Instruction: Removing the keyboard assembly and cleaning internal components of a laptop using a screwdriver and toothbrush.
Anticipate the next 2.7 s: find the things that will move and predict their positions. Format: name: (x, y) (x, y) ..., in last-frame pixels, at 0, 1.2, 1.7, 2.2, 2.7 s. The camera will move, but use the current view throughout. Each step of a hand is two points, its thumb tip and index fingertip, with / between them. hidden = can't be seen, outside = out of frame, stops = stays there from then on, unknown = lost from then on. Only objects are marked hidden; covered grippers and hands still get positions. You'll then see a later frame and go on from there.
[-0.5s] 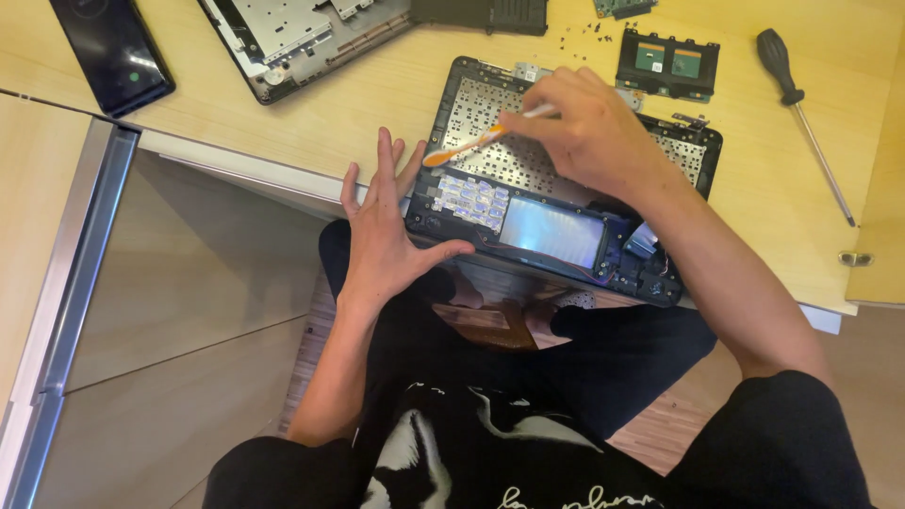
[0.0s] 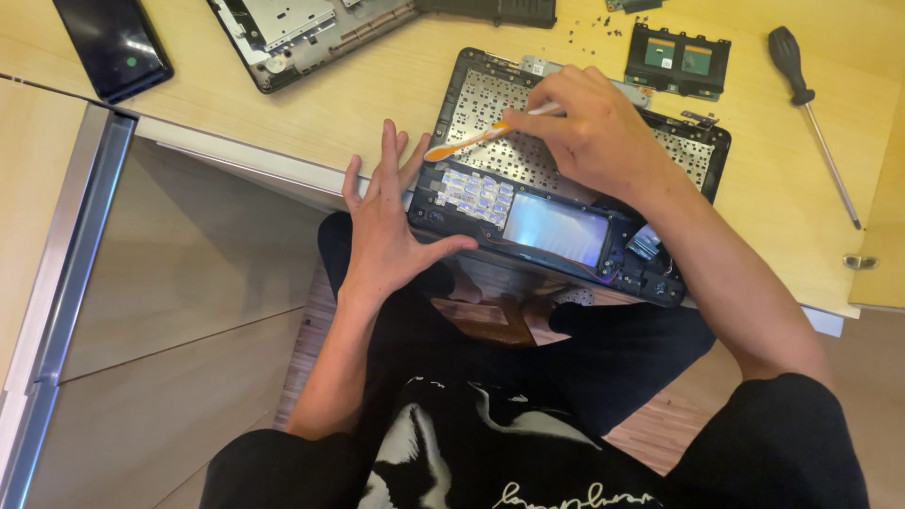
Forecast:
right hand: (539, 112)/(508, 114) (541, 123)/(503, 130) (539, 124)/(505, 125) (541, 121)/(512, 122) (535, 131)/(514, 136)

